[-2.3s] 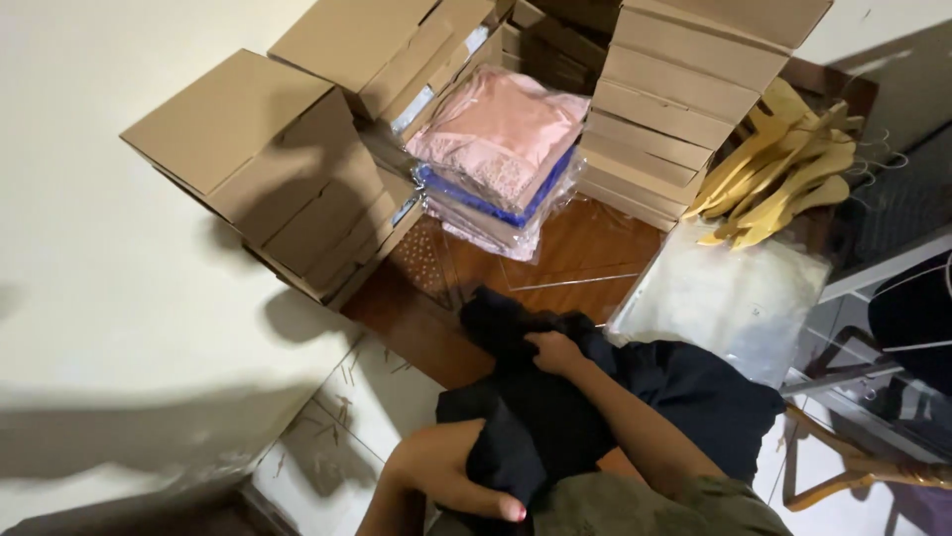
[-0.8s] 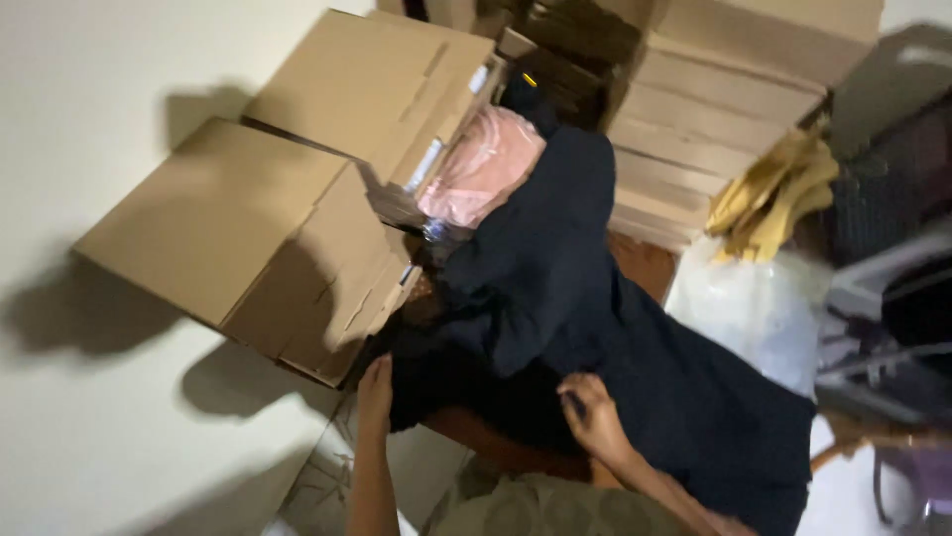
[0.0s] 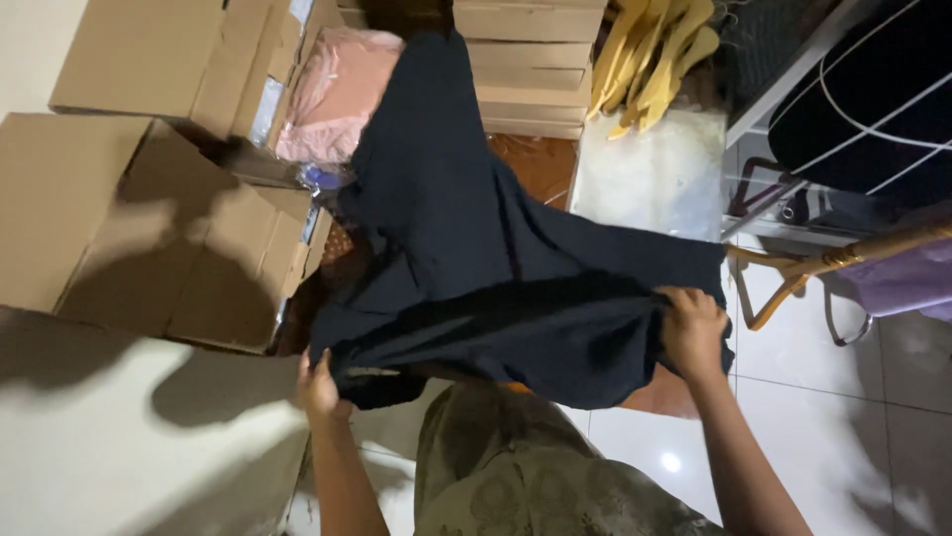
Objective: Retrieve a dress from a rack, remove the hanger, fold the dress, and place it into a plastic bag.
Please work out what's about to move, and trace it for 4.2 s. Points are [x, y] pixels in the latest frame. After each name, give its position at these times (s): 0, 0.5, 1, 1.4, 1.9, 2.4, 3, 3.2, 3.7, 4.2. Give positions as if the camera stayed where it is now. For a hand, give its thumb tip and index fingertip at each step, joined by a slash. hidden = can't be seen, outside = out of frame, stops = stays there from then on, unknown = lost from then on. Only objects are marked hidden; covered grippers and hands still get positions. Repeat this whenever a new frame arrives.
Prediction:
black long-sleeved dress: [513, 283] [527, 288] [548, 268] [575, 225] [575, 225] [575, 225] [575, 225] [575, 225] [591, 246] [527, 260]
stack of bagged clothes with pink top: [335, 112] [335, 112] [335, 112] [361, 97] [383, 64] [398, 97] [368, 34] [373, 32] [371, 46] [371, 46]
left hand: [324, 346]/[309, 342] [357, 329]/[340, 322] [385, 293]/[370, 278] [377, 201]/[388, 205] [389, 182]/[391, 174] [388, 189]/[399, 206] [397, 153]/[403, 169] [391, 153]/[392, 176] [375, 346]/[400, 311] [312, 361]/[304, 338]
right hand: [668, 314]/[658, 293] [557, 402]/[539, 376] [498, 293]/[507, 265] [409, 213]/[462, 151] [407, 182]/[430, 144] [432, 146]/[466, 91] [391, 37]/outside [462, 55]/[468, 47] [465, 152]/[475, 149] [350, 176]/[384, 175]

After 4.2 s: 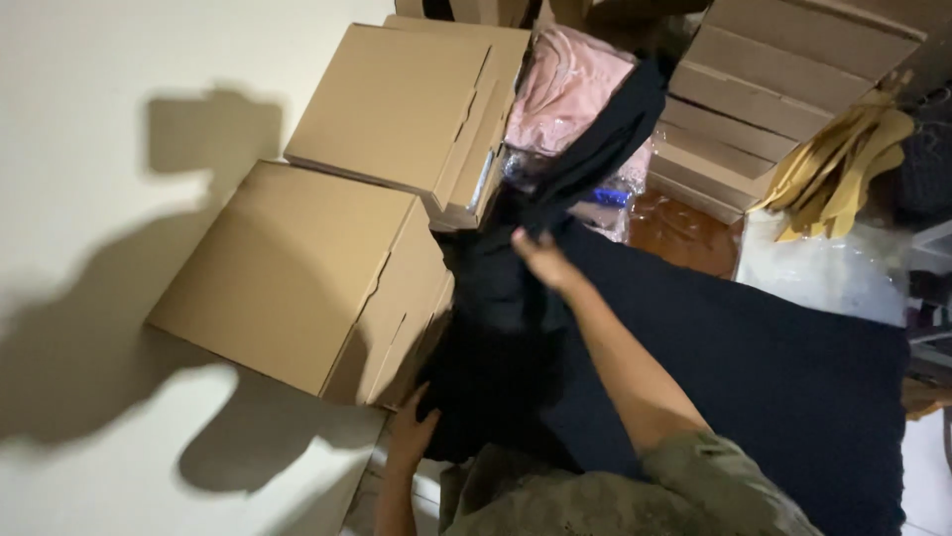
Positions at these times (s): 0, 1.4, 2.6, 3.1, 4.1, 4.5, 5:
black long-sleeved dress: [684, 357] [650, 339] [700, 318] [664, 346] stops
left hand: [436, 415]/[427, 385] [555, 356]/[515, 336] [531, 239]/[493, 220] [612, 447]/[617, 407] [545, 402]/[551, 385] [550, 335]/[531, 328] [562, 410]/[560, 373]
right hand: [516, 235]/[536, 234] [929, 515]/[929, 512] [842, 231]/[878, 191] [746, 492]/[770, 441] outside/[951, 529] outside [728, 458]/[742, 430]

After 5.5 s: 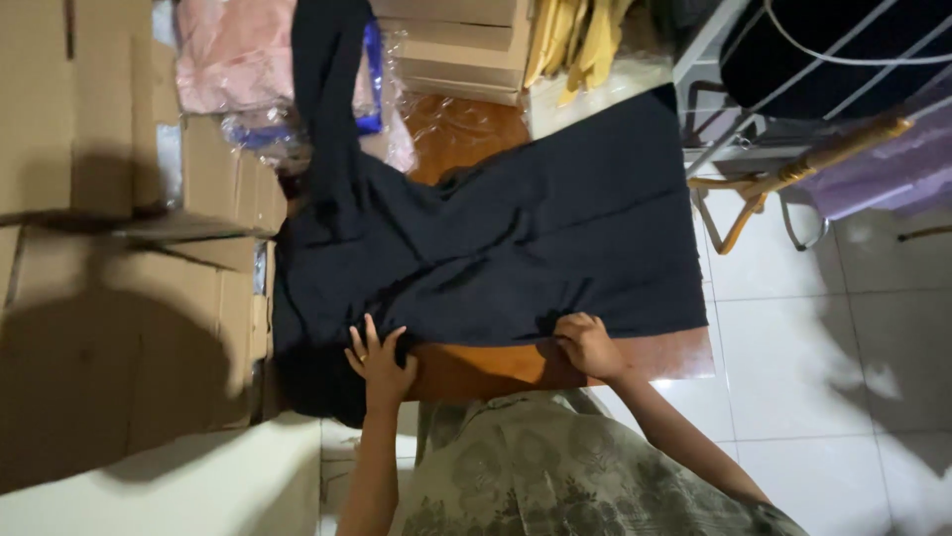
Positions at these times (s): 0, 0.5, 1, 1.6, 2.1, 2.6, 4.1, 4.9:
black long-sleeved dress: [491, 261] [491, 254] [472, 267] [507, 250] [509, 255] [512, 248] [514, 264] [521, 277]
left hand: [410, 361]/[403, 329] [370, 396]/[317, 401] [336, 383]/[303, 347] [342, 314]/[335, 305] [348, 348]/[330, 347] [349, 368]/[342, 364] [392, 326]/[371, 328] [357, 333]/[361, 352]
right hand: [557, 342]/[555, 337] [428, 348]/[420, 338] [372, 347]/[369, 341] [437, 184]/[440, 195] [566, 335]/[565, 332] [496, 337]/[460, 294] [545, 229]/[557, 227] [608, 282]/[627, 297]

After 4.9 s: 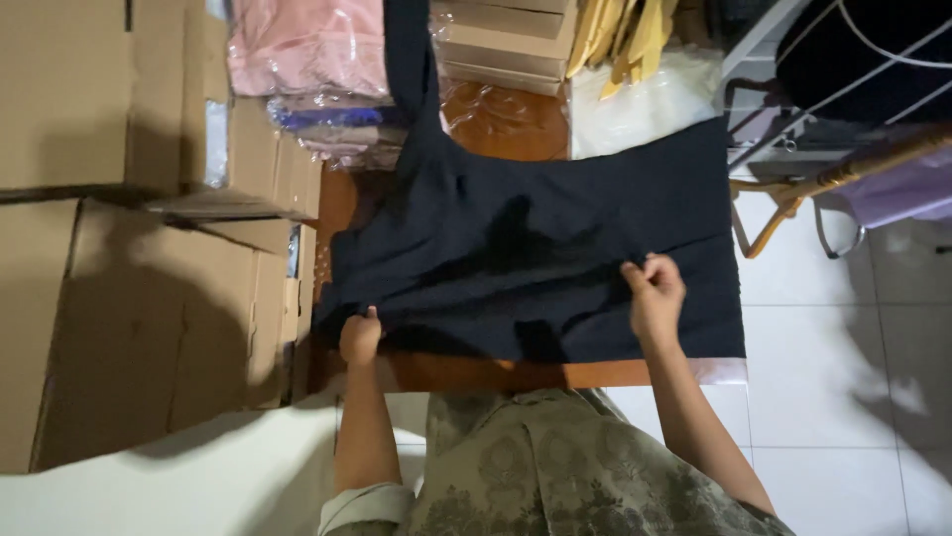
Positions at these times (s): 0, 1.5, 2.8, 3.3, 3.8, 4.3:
black long-sleeved dress: [535, 261] [524, 221] [521, 261] [534, 268] [533, 258] [536, 266]
left hand: [366, 311]/[369, 330] [443, 131]/[410, 90] [337, 211]/[326, 236] [386, 243]/[370, 244] [392, 242]/[382, 245] [398, 258]/[381, 253]
right hand: [626, 267]/[644, 281] [395, 79]/[410, 76] [733, 228]/[732, 204] [755, 302]/[759, 278] [703, 321]/[708, 292] [542, 282]/[538, 263]

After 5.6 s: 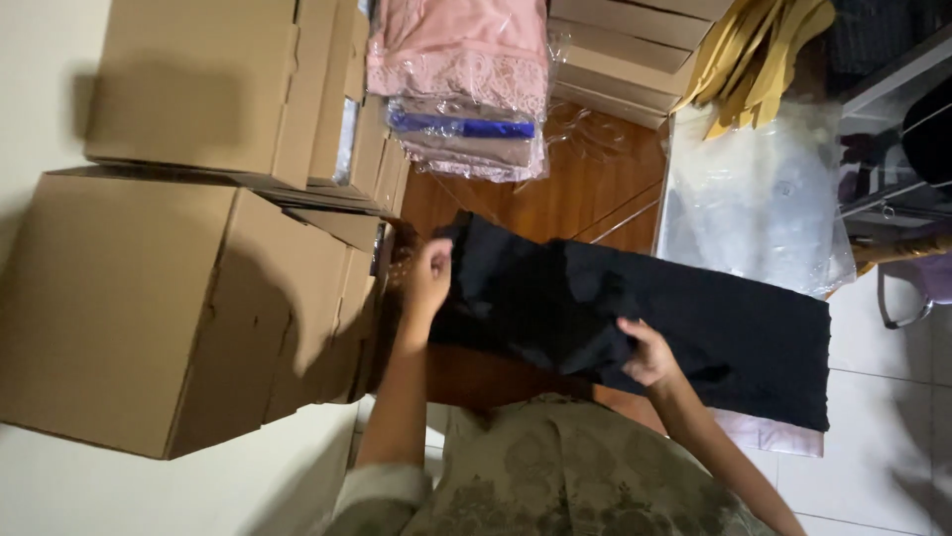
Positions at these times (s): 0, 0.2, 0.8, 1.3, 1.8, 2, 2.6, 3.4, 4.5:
black long-sleeved dress: [625, 320] [622, 318] [639, 316] [615, 329] [610, 306] [623, 328] [583, 336] [601, 335] [583, 304]
left hand: [452, 258]/[452, 247] [476, 230]/[454, 215] [504, 255]/[528, 232] [506, 285]/[523, 252] [541, 302]/[539, 266] [491, 290]/[469, 255] [380, 370]/[355, 358] [575, 353]/[590, 317] [730, 380]/[731, 375]
right hand: [624, 317]/[614, 314] [655, 356]/[645, 340] [711, 348]/[692, 336] [721, 364]/[740, 381] [651, 342]/[678, 309] [583, 294]/[591, 273] [403, 265]/[407, 252] [636, 315]/[640, 297] [745, 421]/[746, 410]

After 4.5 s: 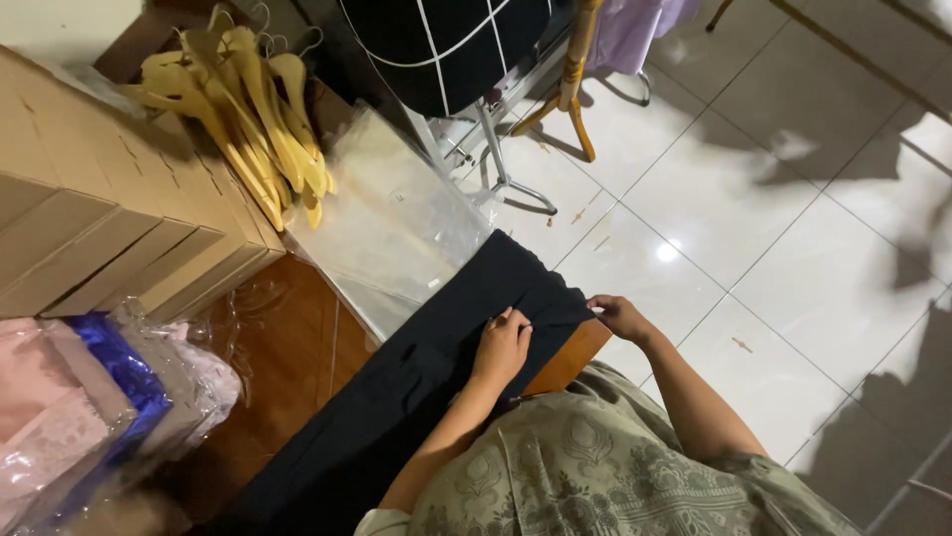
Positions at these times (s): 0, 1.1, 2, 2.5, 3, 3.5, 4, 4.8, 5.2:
black long-sleeved dress: [394, 409] [389, 416] [390, 414] [400, 396] [447, 335] [450, 351] [337, 482] [341, 452] [372, 426]
left hand: [528, 328]/[524, 324] [489, 309]/[486, 296] [503, 331]/[504, 320] [498, 334]/[498, 323] [498, 324]/[485, 307] [345, 314]/[386, 268] [256, 417]/[291, 360] [265, 485]/[304, 428] [324, 497]/[356, 448]
right hand: [592, 313]/[584, 307] [568, 257]/[554, 247] [575, 271]/[574, 279] [602, 223]/[594, 227] [570, 200]/[564, 188] [458, 275]/[467, 269] [328, 470]/[271, 430] [277, 467]/[250, 432] [325, 458]/[313, 453]

